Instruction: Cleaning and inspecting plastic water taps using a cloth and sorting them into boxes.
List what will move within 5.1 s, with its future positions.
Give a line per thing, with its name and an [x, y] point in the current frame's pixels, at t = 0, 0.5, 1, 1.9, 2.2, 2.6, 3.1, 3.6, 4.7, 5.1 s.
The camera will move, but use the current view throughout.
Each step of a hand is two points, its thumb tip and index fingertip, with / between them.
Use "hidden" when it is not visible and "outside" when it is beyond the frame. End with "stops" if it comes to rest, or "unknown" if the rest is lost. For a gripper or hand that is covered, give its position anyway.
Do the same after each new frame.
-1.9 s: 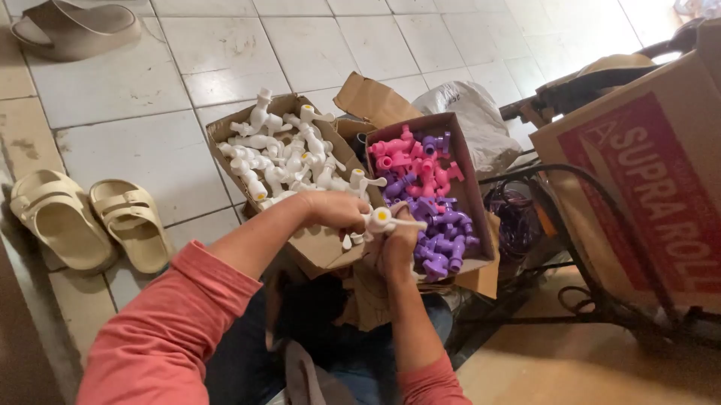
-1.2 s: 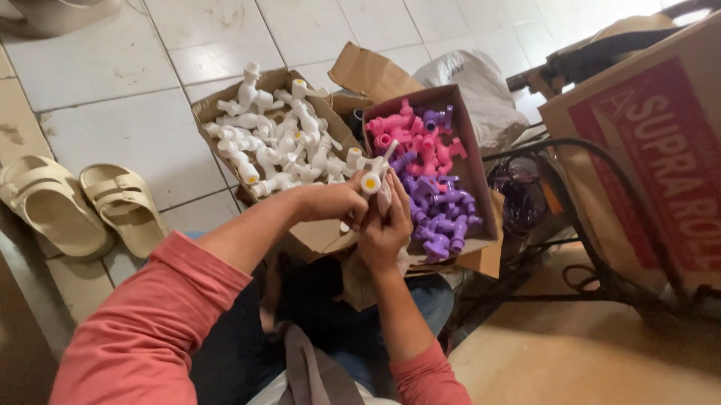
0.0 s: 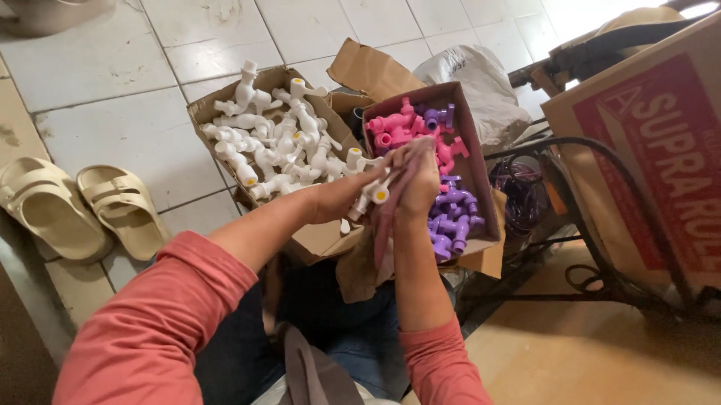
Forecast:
pink and beige cloth: [394, 197] [372, 204] [375, 191] [377, 212] [381, 167] [394, 197] [383, 207] [363, 190] [377, 194] [367, 189]
white plastic tap: [375, 194] [356, 165] [374, 150] [375, 142] [368, 145] [360, 148] [372, 158] [365, 158] [367, 155] [352, 147]
left hand: [392, 166]/[389, 193] [341, 133]/[370, 163] [366, 136]/[377, 148] [384, 139]/[383, 134] [386, 176]/[382, 159] [375, 167]/[359, 138] [361, 179]/[363, 153] [348, 176]/[352, 159] [372, 131]/[381, 141] [354, 114]/[369, 144]
right hand: [426, 144]/[406, 162] [352, 190]/[359, 175] [363, 189]/[354, 187] [391, 202]/[374, 191] [379, 167]/[370, 149] [420, 185]/[413, 174] [409, 160]/[409, 157] [362, 194]/[349, 184] [355, 178]/[382, 142] [372, 202]/[370, 182]

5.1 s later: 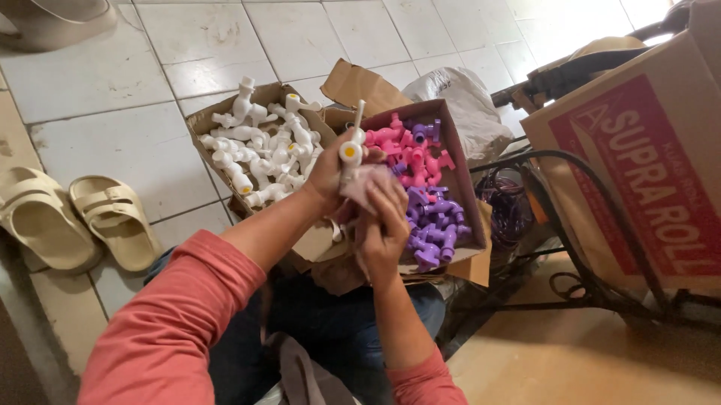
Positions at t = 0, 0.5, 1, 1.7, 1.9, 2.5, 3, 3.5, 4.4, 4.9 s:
pink and beige cloth: [365, 194] [389, 243] [408, 261] [387, 221] [389, 222] [364, 214] [348, 161] [368, 168] [372, 185] [337, 197]
white plastic tap: [351, 154] [343, 227] [322, 232] stops
white plastic tap: hidden hidden [283, 183] [353, 170] [354, 175] [339, 170] hidden hidden [378, 143] [339, 175]
left hand: [353, 125]/[366, 153] [358, 219]/[331, 224] [304, 204]/[306, 206] [359, 179]/[360, 142] [367, 172]/[342, 150] [338, 143]/[352, 159] [359, 121]/[378, 131] [345, 96]/[381, 100] [362, 143]/[375, 157] [345, 159]/[358, 176]
right hand: [370, 206]/[368, 187] [426, 257]/[424, 232] [451, 293]/[455, 265] [355, 184]/[365, 162] [366, 183]/[364, 190] [366, 189]/[375, 168] [349, 158]/[353, 133] [364, 249]/[366, 218] [368, 171]/[381, 168] [338, 219]/[332, 217]

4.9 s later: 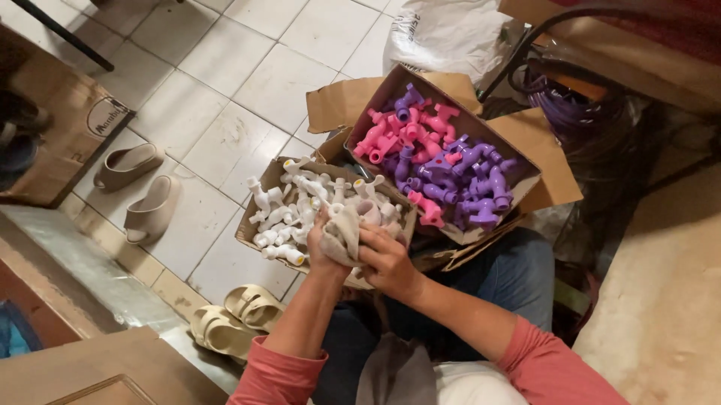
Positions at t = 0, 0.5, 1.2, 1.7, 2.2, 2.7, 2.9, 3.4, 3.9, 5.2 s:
pink and beige cloth: [342, 236] [375, 215] [462, 235] [465, 237] [467, 245] [444, 230] [379, 192] [371, 198] [362, 212] [377, 237]
white plastic tap: [337, 213] [375, 237] [324, 245] [341, 250] [341, 250] hidden hidden hidden hidden hidden
white plastic tap: [285, 253] [285, 253] hidden hidden [295, 244] [352, 215] [351, 183] [359, 224] [356, 245] [344, 206]
left hand: [331, 199]/[351, 204] [332, 206]/[371, 191] [307, 224]/[307, 222] [342, 240]/[319, 241] [338, 238]/[328, 226] [343, 210]/[342, 195] [370, 188]/[363, 158] [321, 186]/[367, 179] [323, 194]/[356, 189] [312, 183]/[349, 200]
right hand: [355, 252]/[349, 254] [396, 218]/[378, 202] [517, 223]/[510, 205] [516, 233]/[508, 224] [520, 234]/[508, 230] [475, 224]/[466, 211] [371, 220]/[377, 189] [370, 203]/[360, 185] [378, 227]/[374, 208] [372, 248]/[389, 242]

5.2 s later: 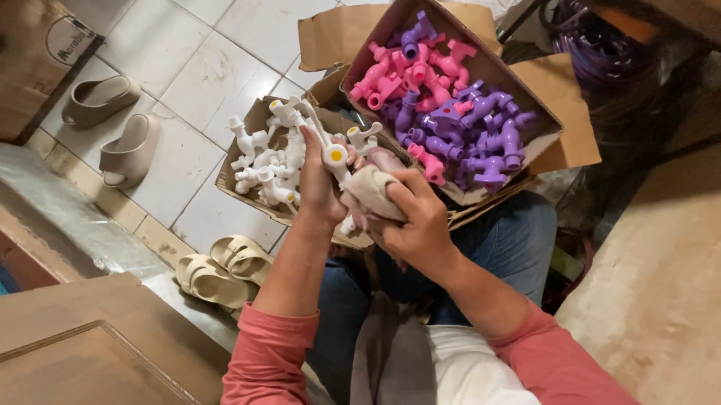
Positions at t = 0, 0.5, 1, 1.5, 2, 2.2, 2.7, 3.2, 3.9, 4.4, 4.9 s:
pink and beige cloth: [372, 195] [363, 200] [373, 192] [385, 188] [363, 164] [364, 177] [359, 144] [359, 174] [388, 186] [387, 161] [400, 160]
white plastic tap: [336, 156] [345, 166] [335, 161] [328, 163] [344, 138] [353, 139] [403, 131] [364, 134] [365, 163] [380, 216] [356, 183]
left hand: [299, 128]/[342, 151] [321, 130]/[364, 158] [296, 130]/[340, 150] [286, 130]/[335, 149] [300, 147]/[363, 134] [291, 157]/[356, 130] [324, 149]/[361, 158] [322, 129]/[349, 147] [337, 155]/[392, 164] [344, 157]/[408, 177] [329, 126]/[367, 167]
right hand: [366, 207]/[385, 200] [360, 204]/[371, 202] [362, 216]/[379, 204] [387, 190]/[398, 186] [363, 183]/[371, 167] [375, 196]/[371, 189] [371, 165]/[364, 145] [382, 192]/[368, 186] [387, 181]/[387, 184] [402, 154]/[404, 162] [425, 163]/[409, 160]

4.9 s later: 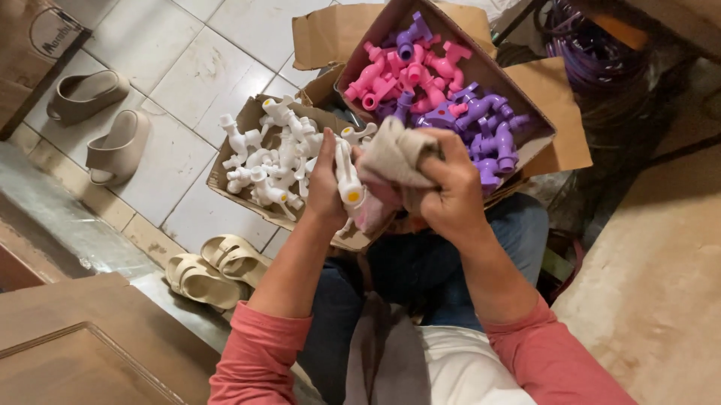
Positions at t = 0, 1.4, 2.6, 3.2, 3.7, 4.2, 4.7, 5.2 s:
pink and beige cloth: [394, 163] [341, 176] [399, 216] [402, 213] [372, 177] [358, 183] [364, 193] [362, 199]
white plastic tap: [350, 186] [309, 134] [333, 212] [333, 212] hidden hidden hidden hidden
white plastic tap: [273, 194] [273, 194] hidden [293, 155] [353, 155] [326, 154] [329, 157] [319, 151]
left hand: [323, 128]/[361, 170] [283, 133]/[324, 118] [273, 172]/[272, 170] [299, 170]/[281, 163] [359, 190]/[346, 155] [343, 183]/[335, 154] [317, 148]/[338, 134] [330, 135]/[323, 136]
right hand: [419, 166]/[403, 163] [350, 201]/[336, 204] [443, 231]/[414, 220] [439, 225]/[418, 212] [361, 178]/[373, 167] [363, 187]/[348, 185] [375, 193]/[359, 182] [357, 196]/[354, 185]

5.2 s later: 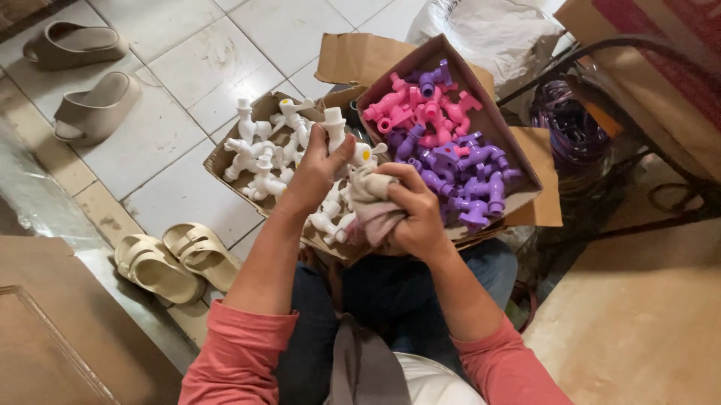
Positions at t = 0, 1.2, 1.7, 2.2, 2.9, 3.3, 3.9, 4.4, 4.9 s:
pink and beige cloth: [373, 202] [363, 163] [359, 180] [347, 209] [356, 196] [410, 207] [409, 218] [383, 198] [372, 184]
white plastic tap: [349, 146] [332, 113] [330, 126] [353, 153] [326, 204] [302, 201] [302, 201] hidden hidden
white plastic tap: [265, 182] [265, 182] [265, 182] [265, 182] hidden hidden [250, 173] [322, 150] [339, 156]
left hand: [355, 136]/[343, 137] [289, 116]/[326, 90] [276, 127]/[307, 91] [304, 130]/[375, 119] [337, 149]/[347, 146] [312, 178]/[278, 178] [272, 173]/[257, 168] [329, 149]/[318, 140] [321, 127]/[332, 148]
right hand: [368, 199]/[368, 188] [374, 177]/[362, 154] [365, 185]/[355, 183] [358, 203]/[350, 186] [349, 191]/[362, 170] [440, 184]/[453, 169] [439, 208]/[450, 193] [391, 195]/[404, 165] [397, 153]/[392, 141]

